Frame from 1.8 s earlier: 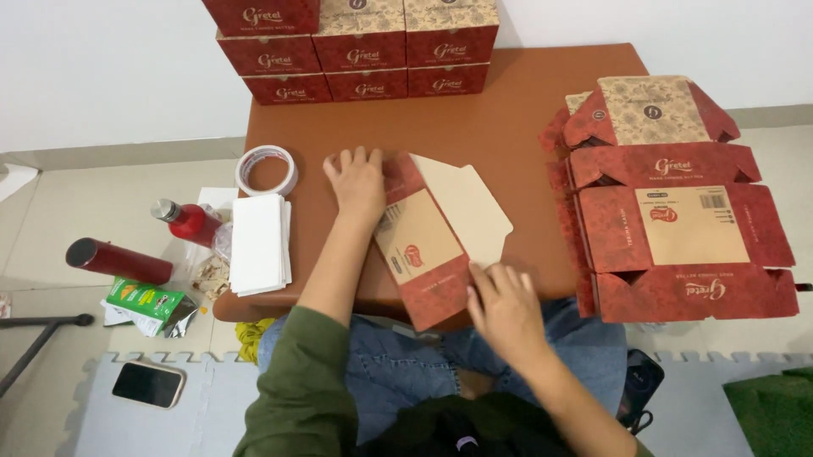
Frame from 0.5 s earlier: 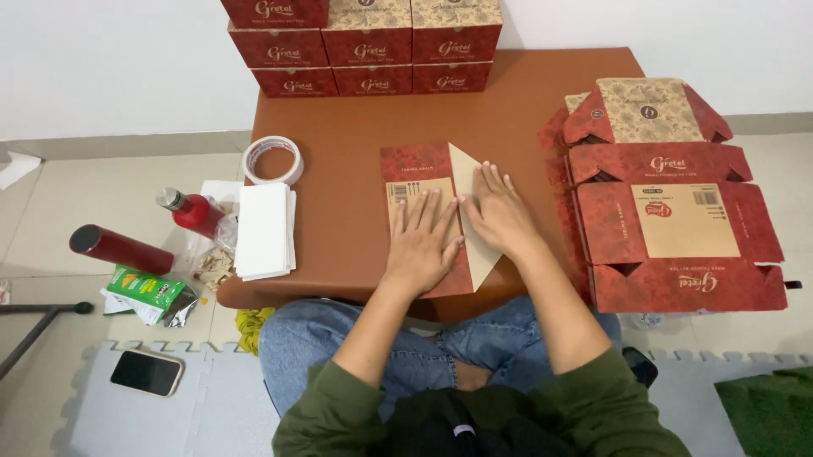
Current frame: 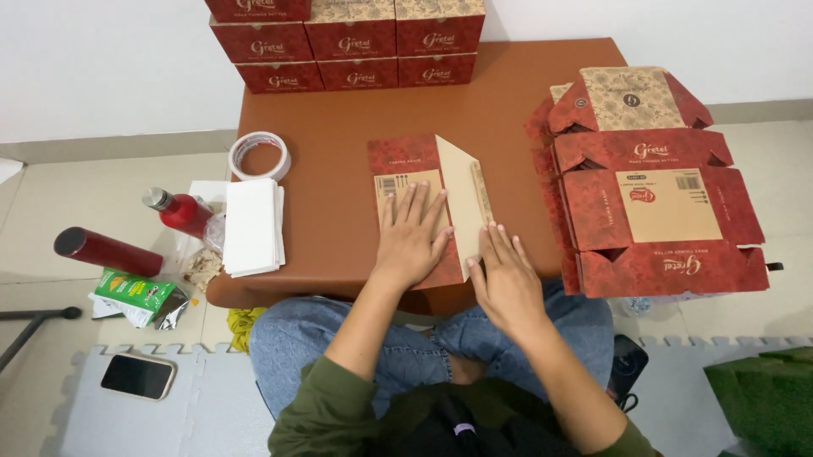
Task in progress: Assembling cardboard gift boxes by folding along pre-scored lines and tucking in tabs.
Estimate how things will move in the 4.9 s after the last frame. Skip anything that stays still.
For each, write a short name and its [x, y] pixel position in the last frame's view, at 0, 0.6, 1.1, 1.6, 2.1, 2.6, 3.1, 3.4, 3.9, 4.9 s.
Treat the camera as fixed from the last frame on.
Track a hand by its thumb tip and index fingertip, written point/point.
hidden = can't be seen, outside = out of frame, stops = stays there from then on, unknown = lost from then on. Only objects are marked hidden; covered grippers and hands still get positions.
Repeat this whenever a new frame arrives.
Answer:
red and tan cardboard gift box: [426, 212] [425, 213] [438, 209] [402, 220] [406, 221] [407, 217] [405, 217] [407, 217] [401, 216] [429, 173]
left hand: [451, 231]/[444, 193] [467, 258]/[463, 225] [457, 228]/[435, 199] [372, 238]/[359, 200] [372, 238]/[369, 209] [371, 235]/[368, 205] [372, 235]/[369, 205] [372, 236]/[369, 207] [369, 234]/[368, 207] [430, 244]/[426, 193]
right hand: [470, 264]/[485, 231] [470, 199]/[464, 170] [515, 217]/[504, 208] [411, 237]/[423, 192] [406, 189]/[421, 157] [408, 203]/[428, 161] [424, 234]/[433, 197] [415, 160]/[434, 127] [429, 282]/[445, 221] [496, 212]/[476, 189]

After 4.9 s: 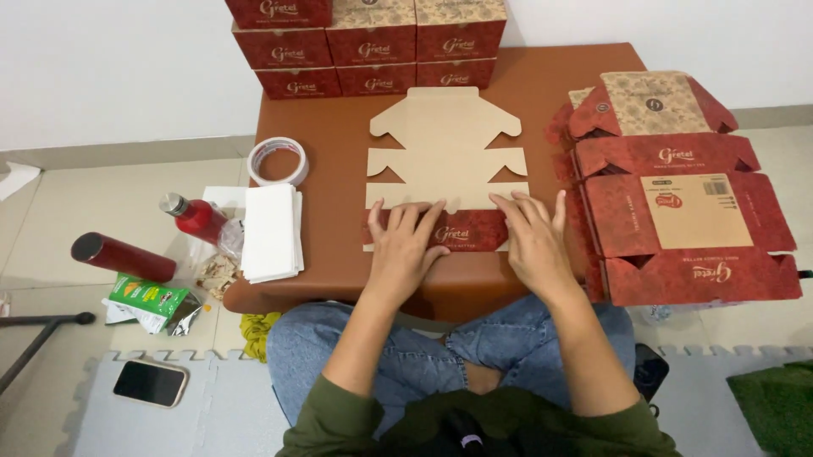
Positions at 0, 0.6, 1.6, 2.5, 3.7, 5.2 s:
red and tan cardboard gift box: [446, 184] [441, 204] [434, 193] [423, 196] [423, 194] [416, 192]
left hand: [445, 254]/[443, 203] [484, 302]/[455, 262] [469, 293]/[469, 245] [475, 266]/[458, 218] [475, 235]/[451, 196] [471, 229]/[444, 193]
right hand: [512, 223]/[492, 200] [512, 282]/[527, 260] [477, 267]/[491, 248] [487, 228]/[473, 201] [466, 168]/[460, 149] [437, 134]/[454, 107]

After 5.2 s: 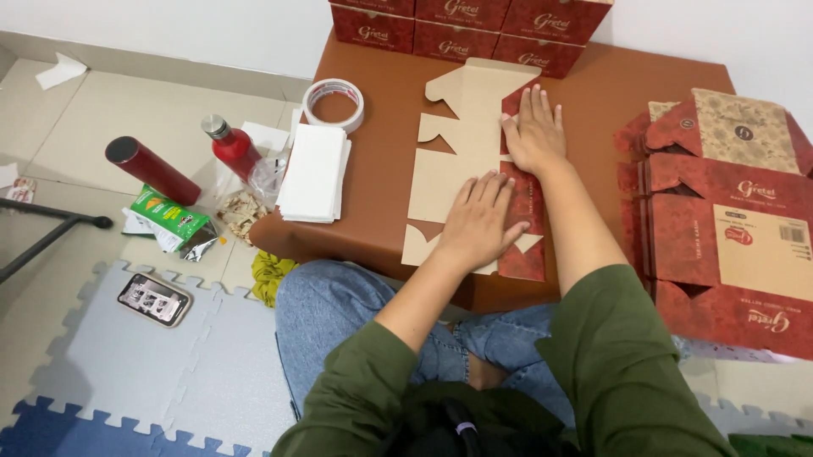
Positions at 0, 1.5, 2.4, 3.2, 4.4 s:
red and tan cardboard gift box: [473, 171] [494, 168] [490, 168] [505, 167] [500, 170]
left hand: [526, 221]/[505, 177] [504, 300]/[491, 247] [480, 258]/[448, 215] [495, 243]/[485, 206] [474, 137]/[470, 127]
right hand: [508, 116]/[531, 92] [515, 250]/[537, 211] [495, 257]/[527, 205] stops

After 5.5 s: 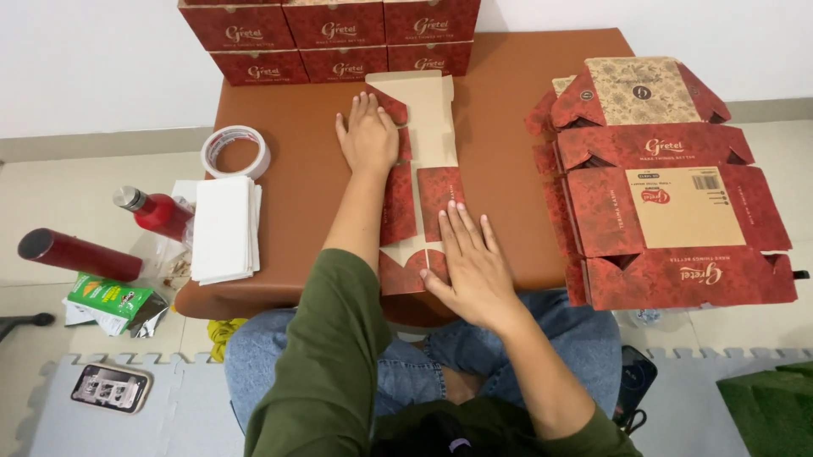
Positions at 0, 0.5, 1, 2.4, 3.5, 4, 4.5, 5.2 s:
red and tan cardboard gift box: [418, 185] [415, 187] [390, 221] [393, 220] [420, 199] [396, 220] stops
left hand: [380, 112]/[372, 97] [401, 162]/[381, 136] [394, 281]/[378, 241] [428, 239]/[430, 238] [335, 249]/[360, 218] [365, 308]/[359, 305] [344, 290]/[340, 294] [354, 286]/[344, 295]
right hand: [422, 275]/[444, 216] [423, 275]/[443, 216] [416, 343]/[408, 295] [468, 274]/[469, 269] [508, 296]/[499, 292] [401, 256]/[391, 212] [419, 267]/[410, 264] [413, 268]/[406, 266]

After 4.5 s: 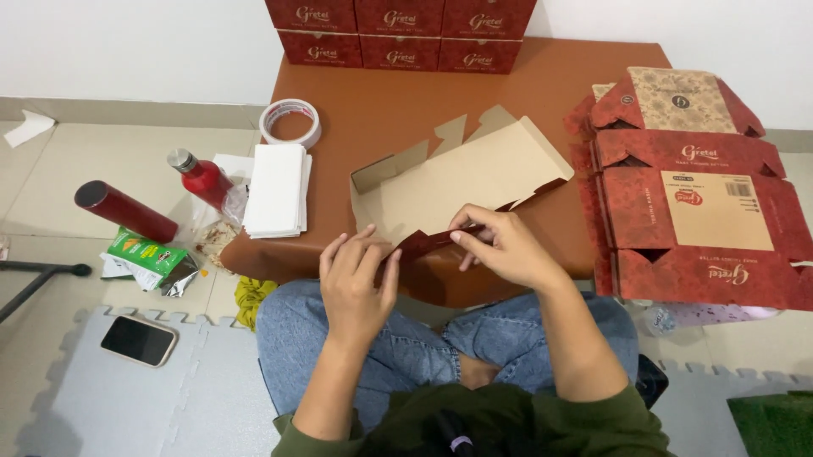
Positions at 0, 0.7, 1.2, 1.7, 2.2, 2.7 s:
left hand: [397, 250]/[393, 252] [406, 247]/[397, 253] [425, 240]/[420, 233] [425, 241]/[422, 236] [429, 244]/[426, 241] [377, 234]/[354, 194]
right hand: [462, 240]/[454, 236] [459, 239]/[452, 237] [483, 229]/[473, 209] [493, 227]/[485, 230] [466, 226]/[444, 227] [491, 220]/[476, 224]

